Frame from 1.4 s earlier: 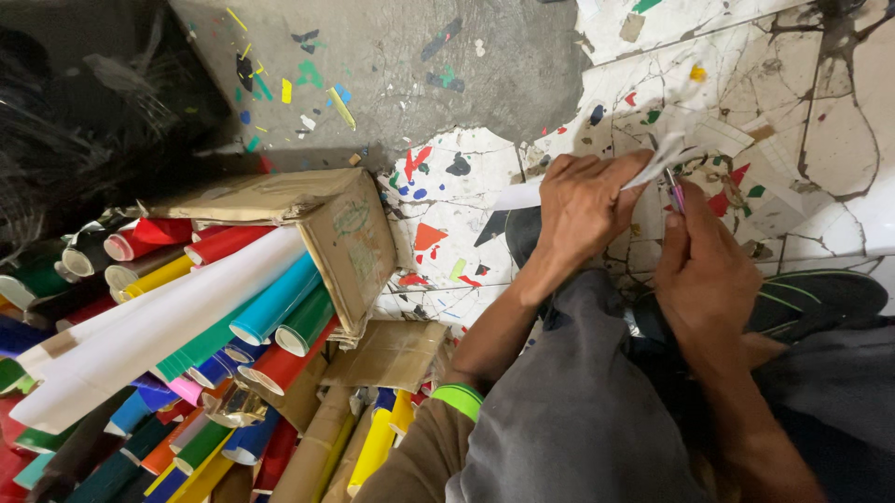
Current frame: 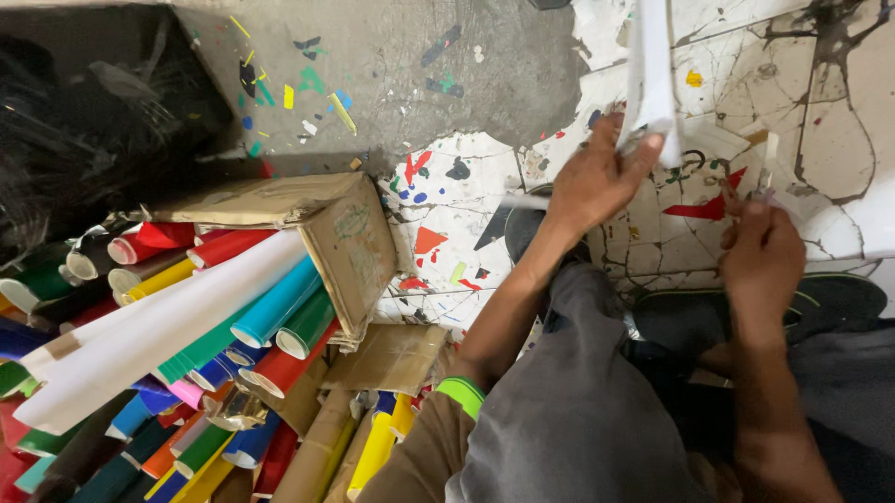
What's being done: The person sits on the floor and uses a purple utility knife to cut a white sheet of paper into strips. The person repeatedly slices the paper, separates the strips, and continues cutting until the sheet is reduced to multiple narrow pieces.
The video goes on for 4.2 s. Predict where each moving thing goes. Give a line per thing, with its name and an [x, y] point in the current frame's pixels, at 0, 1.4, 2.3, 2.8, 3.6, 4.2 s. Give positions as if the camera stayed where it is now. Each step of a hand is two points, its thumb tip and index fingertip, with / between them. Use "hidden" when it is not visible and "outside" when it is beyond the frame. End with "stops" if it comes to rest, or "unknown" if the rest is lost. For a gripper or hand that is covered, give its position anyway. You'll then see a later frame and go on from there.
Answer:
purple utility knife: [764, 182] [659, 233] stops
white paper strip with green marks: [652, 77] [577, 62] [592, 76] [674, 93] [726, 195] [676, 196]
white paper strip: hidden [683, 59] [619, 191] hidden hidden hidden
left hand: [644, 141]/[619, 124] [581, 111]/[590, 122] [629, 149]/[663, 169] [631, 176]/[668, 173] [646, 240]/[655, 266] [652, 208]/[656, 194]
right hand: [757, 203]/[733, 220] [688, 104]/[715, 77] [645, 208]/[660, 186] [660, 179]/[678, 151] [763, 164]/[766, 160] [710, 188]/[723, 176]

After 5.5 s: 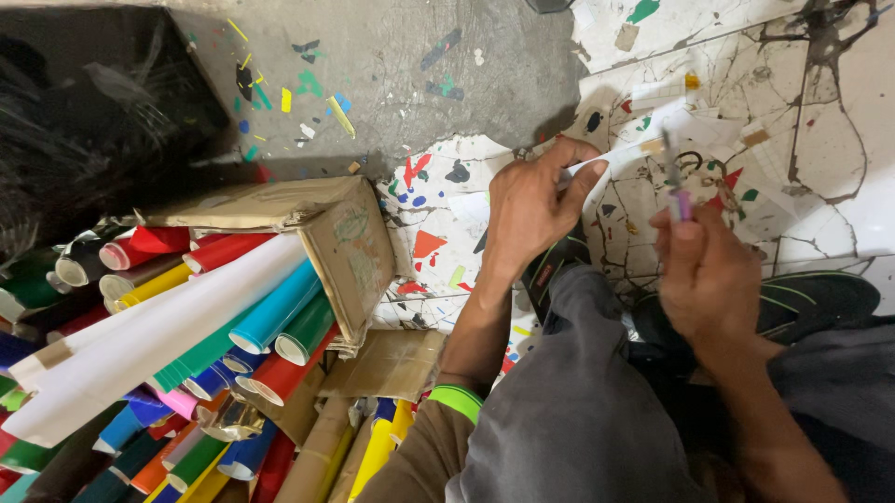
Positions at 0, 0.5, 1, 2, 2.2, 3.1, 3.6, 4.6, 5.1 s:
purple utility knife: [677, 189] [642, 193] [644, 184] [699, 211] [715, 165] [787, 162] [684, 201] [684, 190] [679, 192]
white paper strip with green marks: [594, 163] [594, 168] [588, 175] [520, 110] [630, 182] [668, 174] [662, 168] [666, 169] [656, 165]
left hand: [600, 165]/[589, 155] [608, 172]/[590, 156] [615, 166]/[613, 160] [524, 120]/[523, 113] [635, 175]/[637, 163] [644, 175]/[637, 170] [641, 175]/[633, 165] [641, 183]/[645, 170] [627, 168]/[629, 161]
right hand: [672, 216]/[668, 215] [645, 227]/[658, 187] [643, 214]/[661, 174] [675, 230]/[694, 205] [668, 190]/[683, 171] [730, 191]/[748, 178] [678, 236]/[694, 213] [675, 221]/[689, 190] [672, 228]/[686, 198]

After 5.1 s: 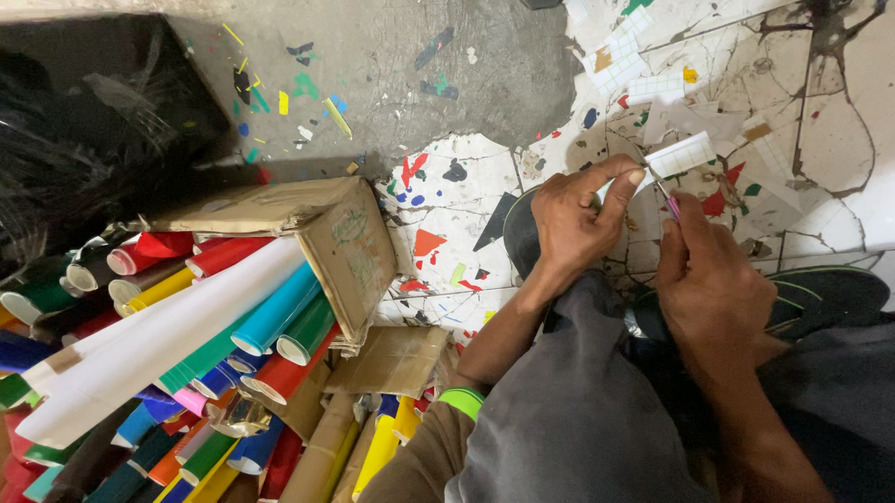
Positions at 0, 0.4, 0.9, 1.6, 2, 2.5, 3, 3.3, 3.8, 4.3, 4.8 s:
purple utility knife: [667, 197] [735, 204] [827, 201] [831, 205] [837, 212] [700, 225] [682, 210] [673, 199] [697, 235] [773, 184] [809, 192]
white paper strip with green marks: [654, 166] [588, 168] [696, 205] [707, 201] [700, 199] [683, 178] [672, 174] [672, 164] [565, 153] [670, 193] [682, 189]
left hand: [625, 170]/[627, 162] [587, 156]/[588, 143] [691, 223]/[682, 198] [672, 205]/[672, 189] [671, 201]/[670, 186] [653, 189]/[646, 174] [636, 194]/[638, 176] [637, 180]/[636, 168] [561, 144]/[564, 137] [687, 189]/[683, 171] [667, 191]/[643, 181]
right hand: [672, 229]/[686, 199] [706, 219]/[730, 194] [742, 210]/[737, 214] [750, 195]/[743, 209] [749, 203]/[760, 205] [691, 249]/[710, 226] [680, 238]/[694, 201] [672, 223]/[682, 191] [690, 240]/[700, 211] [703, 201]/[696, 210] [732, 199]/[719, 209]

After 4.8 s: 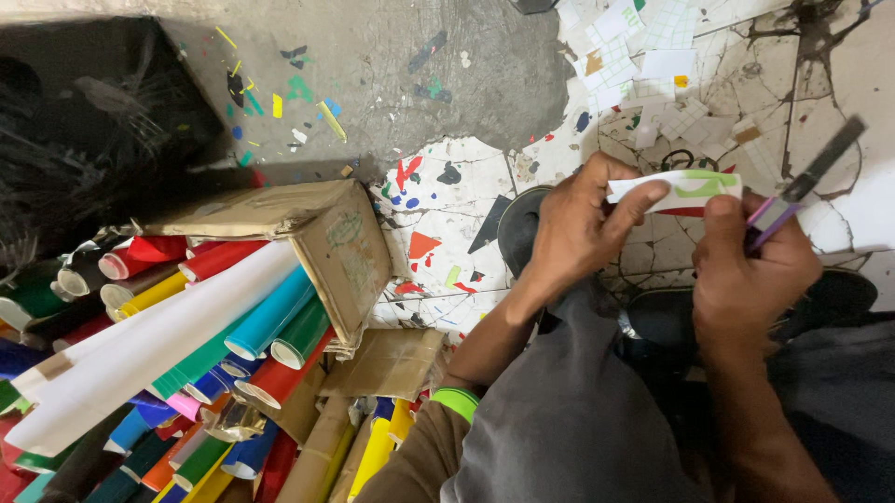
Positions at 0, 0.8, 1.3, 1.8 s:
purple utility knife: [797, 191] [791, 200] [716, 208] [675, 218]
white paper strip with green marks: [674, 189] [681, 202] [662, 179] [658, 178]
left hand: [660, 190]/[636, 181] [674, 202]/[656, 182] [656, 187]/[631, 169] [644, 185]/[616, 170]
right hand: [723, 198]/[710, 209] [726, 204]/[703, 215] [698, 237]/[726, 211] [671, 251]/[691, 221]

